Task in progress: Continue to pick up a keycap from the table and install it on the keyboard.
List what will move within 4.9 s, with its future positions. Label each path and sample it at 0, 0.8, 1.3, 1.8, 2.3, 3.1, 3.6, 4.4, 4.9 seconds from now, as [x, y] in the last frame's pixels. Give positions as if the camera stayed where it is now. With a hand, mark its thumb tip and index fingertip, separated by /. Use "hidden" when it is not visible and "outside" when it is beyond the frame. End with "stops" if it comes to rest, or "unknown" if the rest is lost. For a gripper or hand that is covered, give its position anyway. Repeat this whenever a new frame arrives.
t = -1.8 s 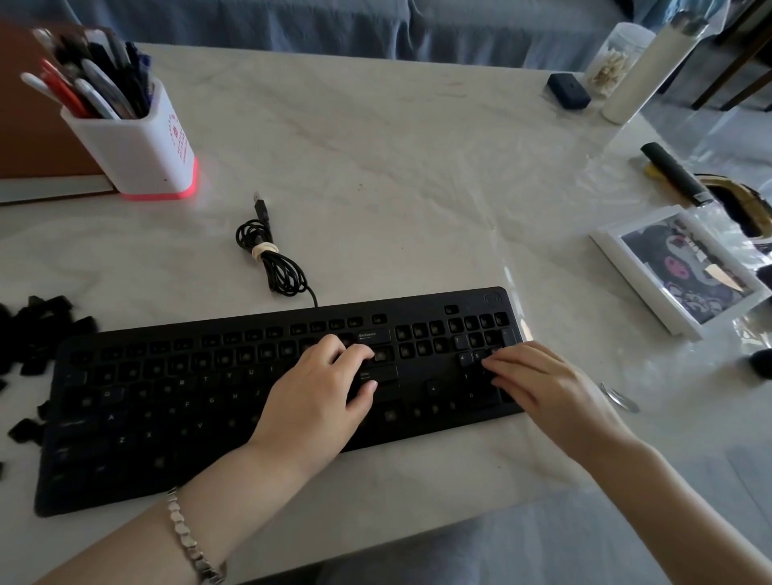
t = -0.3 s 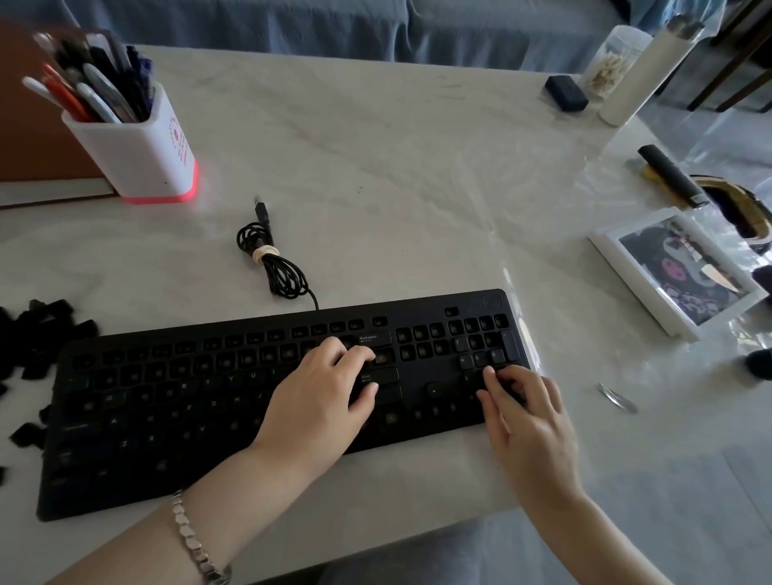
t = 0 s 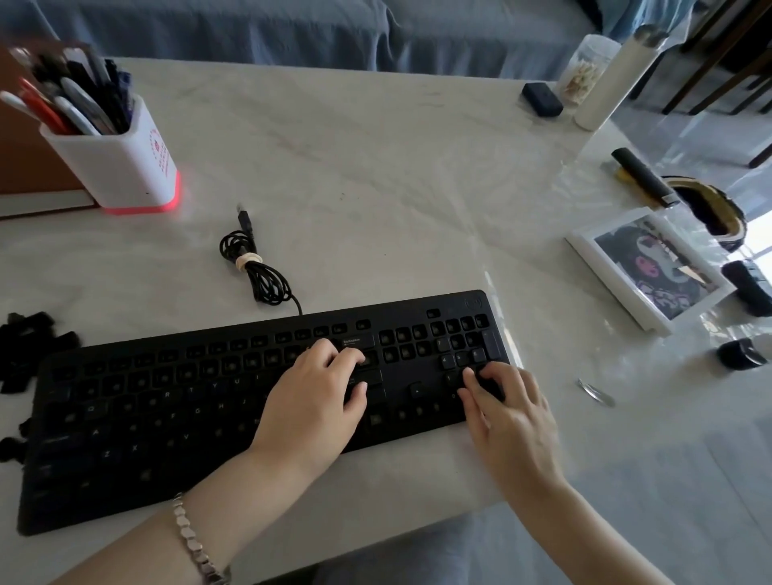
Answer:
small metal prying tool: [596, 393] [585, 389] [495, 346] [473, 350] hidden hidden [465, 349] [491, 273] [495, 287]
left hand: [362, 401]/[361, 371] [435, 417]/[386, 343] [444, 396]/[413, 301] [443, 399]/[407, 306] [444, 402]/[399, 313] [440, 396]/[408, 302] [441, 395]/[408, 301] [376, 307]/[362, 277] [270, 312]/[280, 302]
right hand: [469, 382]/[467, 372] [583, 389]/[571, 385] [500, 327]/[491, 330] [479, 341]/[473, 343] [473, 350]/[470, 349] [465, 347]/[465, 346] [460, 334]/[461, 341] [487, 272]/[488, 269] [347, 286]/[354, 268]

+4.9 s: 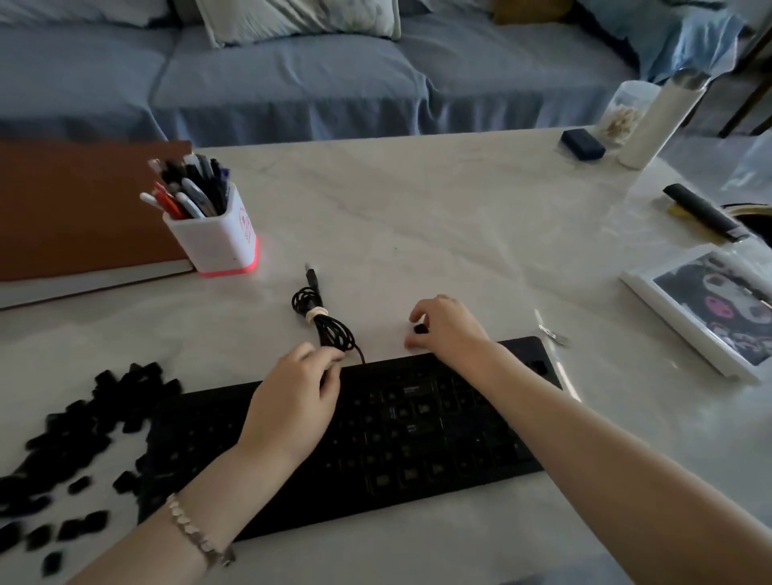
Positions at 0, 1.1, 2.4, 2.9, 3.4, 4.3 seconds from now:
black keycap: [421, 328] [160, 463] [204, 466] [205, 467] hidden hidden
left hand: [338, 362]/[346, 353] [188, 464]/[178, 452] [160, 461]/[144, 423] [164, 462]/[146, 424] [163, 462]/[145, 424] [186, 431]/[196, 414]
right hand: [404, 335]/[409, 317] [175, 488]/[165, 450] [224, 476]/[214, 467] [225, 470]/[216, 464] [223, 477]/[218, 463] [229, 430]/[203, 420]

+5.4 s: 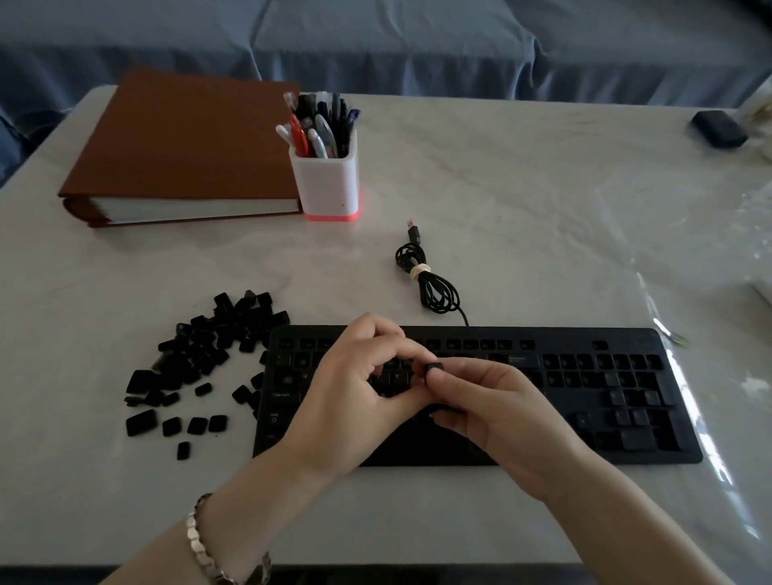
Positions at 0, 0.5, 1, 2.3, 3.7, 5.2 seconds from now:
black keycap: [432, 369] [467, 381] [530, 343] [540, 365] [477, 376] hidden
black keycap: hidden hidden hidden [372, 384] [381, 382] [454, 369]
left hand: [447, 383]/[445, 348] [331, 366]/[347, 354] [334, 361]/[366, 349] [367, 367]/[384, 363] [388, 390]/[395, 369] [451, 375]/[453, 319]
right hand: [433, 378]/[411, 375] [454, 391]/[454, 368] [516, 350]/[516, 333] [528, 374]/[526, 355] [464, 379]/[459, 361] [447, 393]/[454, 356]

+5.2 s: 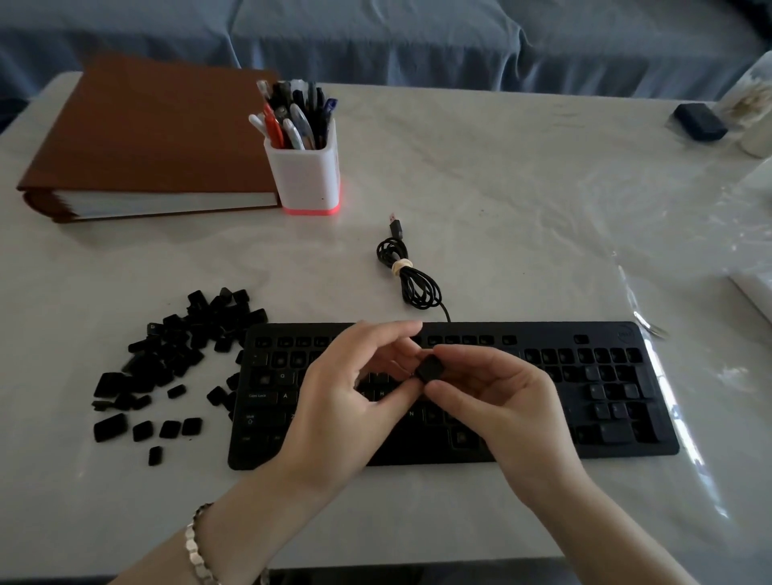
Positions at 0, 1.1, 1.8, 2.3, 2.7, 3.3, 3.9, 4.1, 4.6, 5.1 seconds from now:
black keycap: [429, 368] [609, 415] [651, 431] [653, 429] [649, 430] [643, 428] [646, 433] hidden hidden hidden
left hand: [426, 374]/[428, 317] [474, 405]/[470, 368] [517, 411]/[447, 348] [505, 421]/[447, 349] stops
right hand: [423, 392]/[430, 355] [596, 420]/[593, 393] [644, 446]/[632, 419] [639, 439]/[640, 429] [644, 438]/[637, 427] [643, 440]/[632, 424] [646, 438]/[634, 426] [647, 438]/[634, 423] [652, 441]/[638, 430] [659, 432]/[638, 422]

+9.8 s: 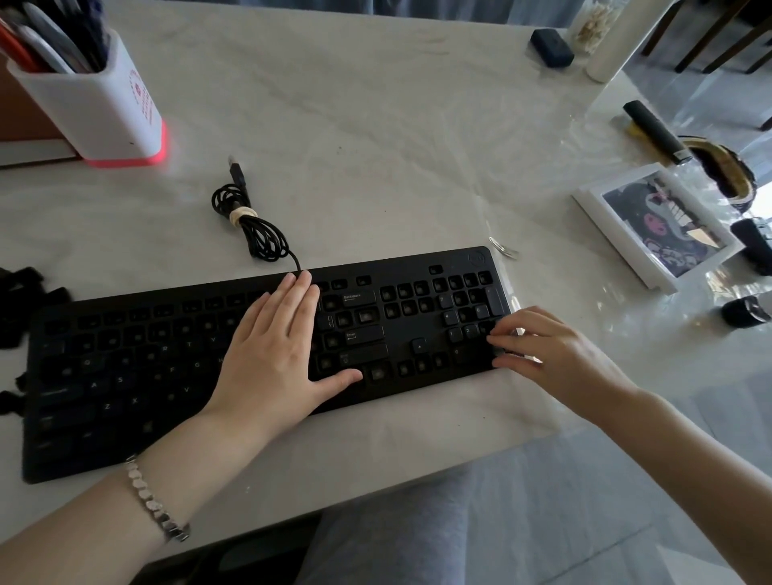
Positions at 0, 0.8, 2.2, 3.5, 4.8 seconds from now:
black keycap: [497, 351] [497, 344] [496, 347] [495, 347] [306, 314]
left hand: [359, 365]/[304, 300] [357, 365]/[305, 300] [359, 367]/[306, 300] [360, 365]/[306, 298] [296, 362]/[251, 283]
right hand: [496, 359]/[487, 343] [490, 355]/[484, 337] [488, 358]/[479, 334] [491, 348]/[482, 336] [289, 315]/[287, 286]

